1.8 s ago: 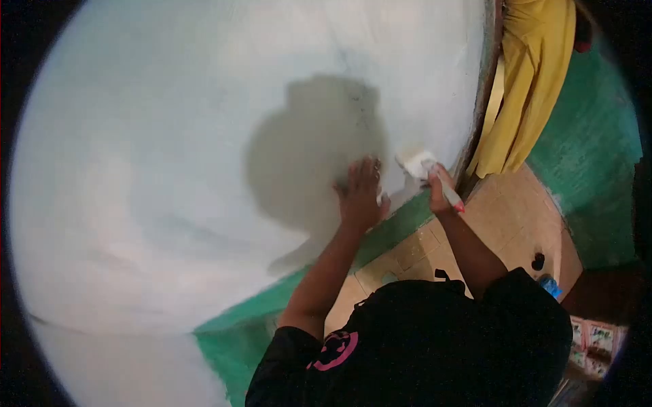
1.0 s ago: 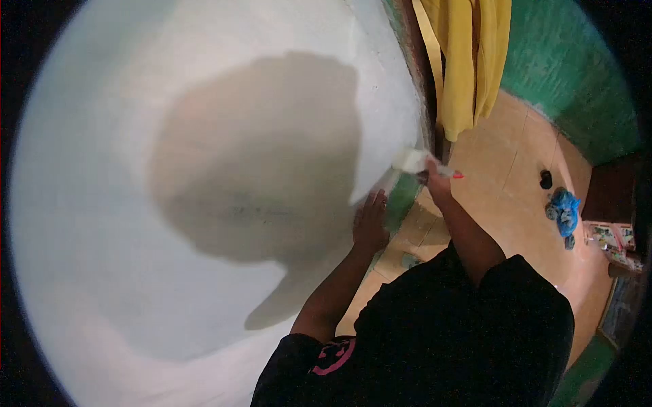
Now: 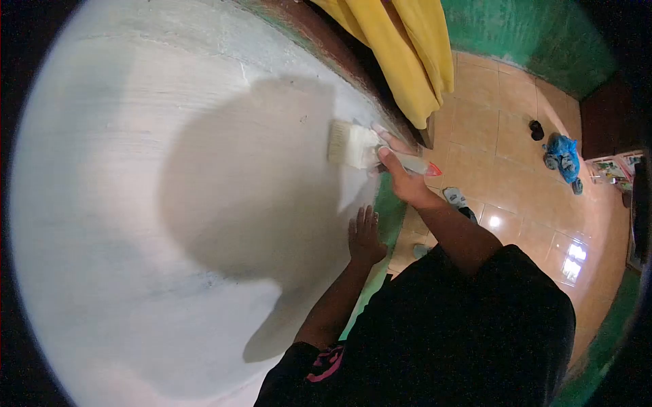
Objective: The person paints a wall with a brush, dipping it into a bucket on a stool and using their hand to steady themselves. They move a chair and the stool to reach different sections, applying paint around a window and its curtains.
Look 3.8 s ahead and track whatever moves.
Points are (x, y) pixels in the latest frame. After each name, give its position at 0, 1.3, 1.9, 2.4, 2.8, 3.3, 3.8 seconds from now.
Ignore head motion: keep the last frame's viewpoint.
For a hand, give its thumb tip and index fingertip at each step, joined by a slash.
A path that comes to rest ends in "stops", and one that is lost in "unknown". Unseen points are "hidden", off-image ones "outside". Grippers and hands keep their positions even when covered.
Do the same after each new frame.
paintbrush with red-tipped handle: (375, 152) (343, 18) outside outside outside outside hidden
left hand: (384, 244)/(375, 214) (383, 142)/(304, 97) (236, 91)/(132, 76) (248, 105)/(140, 87) (260, 95)/(142, 94) (250, 70)/(142, 98) (215, 121)/(156, 126)
right hand: (381, 149)/(374, 131) (326, 15)/(316, 8) unknown

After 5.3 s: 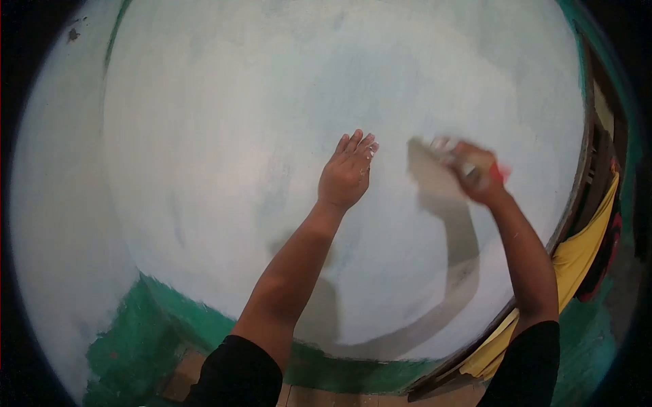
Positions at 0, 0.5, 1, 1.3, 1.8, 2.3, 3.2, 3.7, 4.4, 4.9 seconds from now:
paintbrush with red-tipped handle: (455, 161) (493, 173) (546, 170) (420, 235) (500, 218) (462, 228) (454, 168) (408, 207) (356, 255) (362, 246)
left hand: (367, 156)/(375, 146) (385, 177)/(382, 141) (373, 188)/(376, 146) (367, 195)/(376, 150) (366, 185)/(382, 144) (356, 164)/(385, 138) (351, 152)/(362, 127) (348, 196)/(348, 168) (307, 239)/(289, 215) (317, 241)/(304, 212)
right hand: (446, 166)/(447, 158) (494, 186)/(492, 173) (541, 164)/(545, 160) (417, 244)/(416, 234) (492, 214)/(500, 207) (456, 225)/(459, 214) (450, 166)/(452, 161) (407, 210)/(405, 207) (354, 256)/(353, 255) (356, 247)/(357, 240)

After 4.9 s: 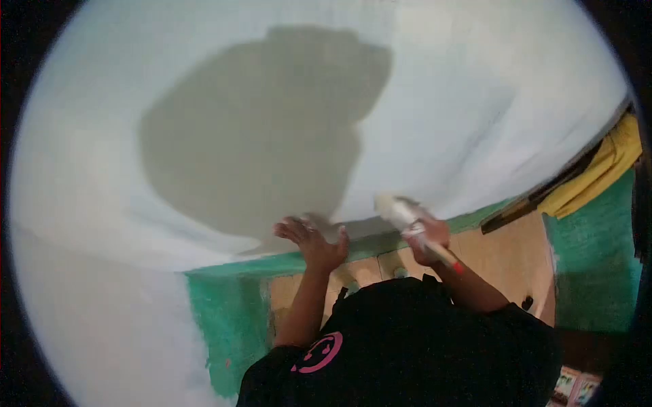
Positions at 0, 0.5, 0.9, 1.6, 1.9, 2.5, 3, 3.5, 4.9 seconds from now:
paintbrush with red-tipped handle: (414, 228) (539, 161) (380, 261) (380, 269) (383, 264) (415, 250) (441, 228) (490, 201) (406, 232)
left hand: (343, 228)/(300, 218) (502, 207)/(495, 191) (367, 245)/(387, 250) (376, 251)/(388, 245) (382, 258)/(391, 256) (417, 248)/(419, 259) (441, 222)/(445, 228) (494, 198)/(497, 199) (382, 239)/(392, 230)
right hand: (403, 230)/(405, 217) (538, 156)/(541, 146) (367, 266)/(372, 253) (366, 343)/(372, 288) (378, 277)/(390, 268) (415, 252)/(420, 257) (443, 235)/(449, 231) (490, 222)/(503, 202) (402, 251)/(405, 231)

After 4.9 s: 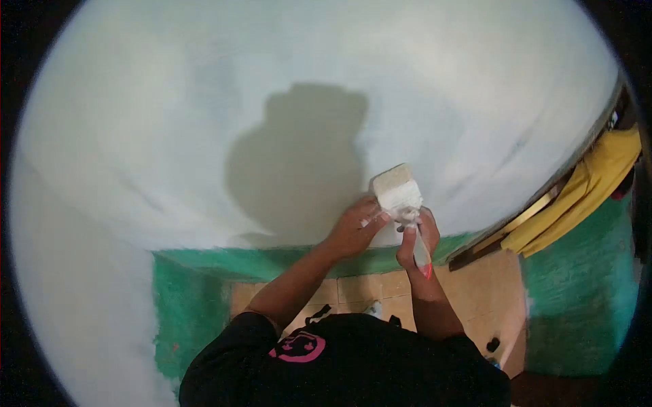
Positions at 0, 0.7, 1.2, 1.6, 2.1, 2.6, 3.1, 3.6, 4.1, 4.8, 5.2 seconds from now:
paintbrush with red-tipped handle: (406, 212) (316, 177) (183, 160) (138, 266) (91, 309) (97, 371) outside outside outside outside hidden
left hand: (388, 213)/(391, 216) (254, 232)/(233, 195) (155, 258)/(147, 249) (92, 330)/(70, 316) unknown
right hand: (404, 224)/(406, 210) (315, 181)/(313, 174) (181, 154)/(183, 143) (131, 265)/(134, 267) (90, 312)/(87, 308) (94, 377)/(102, 378) outside outside outside outside unknown

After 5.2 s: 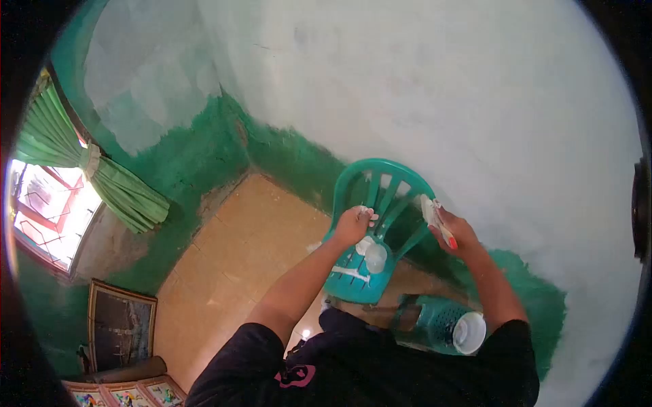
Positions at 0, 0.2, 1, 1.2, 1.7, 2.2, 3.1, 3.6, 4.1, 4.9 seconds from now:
paintbrush with red-tipped handle: (436, 221) (428, 135) outside (361, 59) (315, 4) outside (341, 39) (362, 43) (416, 83) (599, 232)
left hand: (368, 213)/(371, 217) (353, 168)/(353, 172) (300, 83)/(297, 71) (285, 65)/(277, 46) (275, 70)/(279, 47) (273, 69)/(277, 46) (308, 75)/(312, 56) (319, 79)/(327, 63) (403, 90)/(405, 73) (594, 265)/(606, 262)
right hand: (433, 227)/(435, 207) (429, 144)/(423, 128) (401, 1)/outside (364, 65)/(361, 56) (316, 9)/(316, 0) outside (337, 39)/(336, 33) (361, 45)/(361, 43) (421, 92)/(420, 86) (602, 235)/(600, 227)

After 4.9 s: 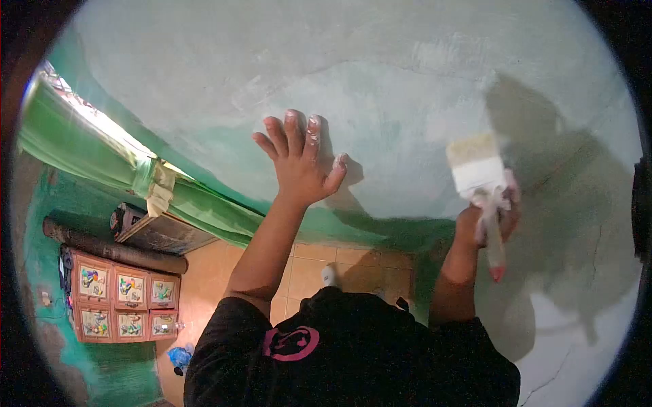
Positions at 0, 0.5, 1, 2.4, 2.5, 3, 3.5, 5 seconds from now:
paintbrush with red-tipped handle: (486, 195) (373, 48) (323, 16) (311, 26) (308, 39) (305, 21) (306, 9) (308, 42)
left hand: (340, 174)/(312, 131) (332, 35)/(328, 21) (293, 38)/(287, 24) (294, 48)/(295, 40) (295, 49)/(296, 40) (296, 48)/(298, 39) (297, 48)/(299, 39) (293, 38)/(291, 30)
right hand: (496, 213)/(512, 202) (370, 43)/(377, 47) (321, 15)/(324, 17) (309, 26)/(311, 28) (306, 37)/(309, 40) (303, 20)/(308, 22) (305, 9)/(307, 10) (309, 37)/(312, 40)

